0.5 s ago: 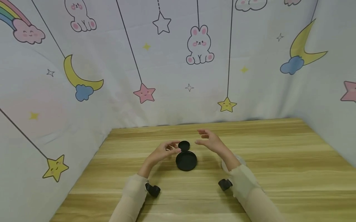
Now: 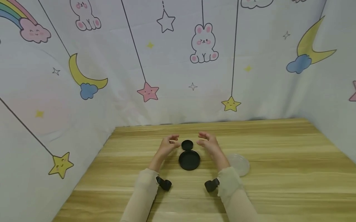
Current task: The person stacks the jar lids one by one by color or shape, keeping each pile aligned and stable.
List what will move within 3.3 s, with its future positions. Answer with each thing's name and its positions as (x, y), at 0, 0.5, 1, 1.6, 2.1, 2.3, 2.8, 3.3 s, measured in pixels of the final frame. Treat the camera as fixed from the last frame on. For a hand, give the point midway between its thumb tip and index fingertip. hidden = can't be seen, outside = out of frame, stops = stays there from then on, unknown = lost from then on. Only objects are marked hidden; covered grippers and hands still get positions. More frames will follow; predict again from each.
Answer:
small black jar lid: (187, 145) (187, 145) (187, 145) (188, 144) (188, 141) (190, 142) (188, 150) (189, 157)
left hand: (177, 139) (179, 143) (181, 144) (181, 143) (182, 141) (184, 143) (183, 150) (184, 155)
right hand: (195, 136) (191, 142) (189, 144) (188, 142) (189, 140) (190, 141) (188, 149) (189, 154)

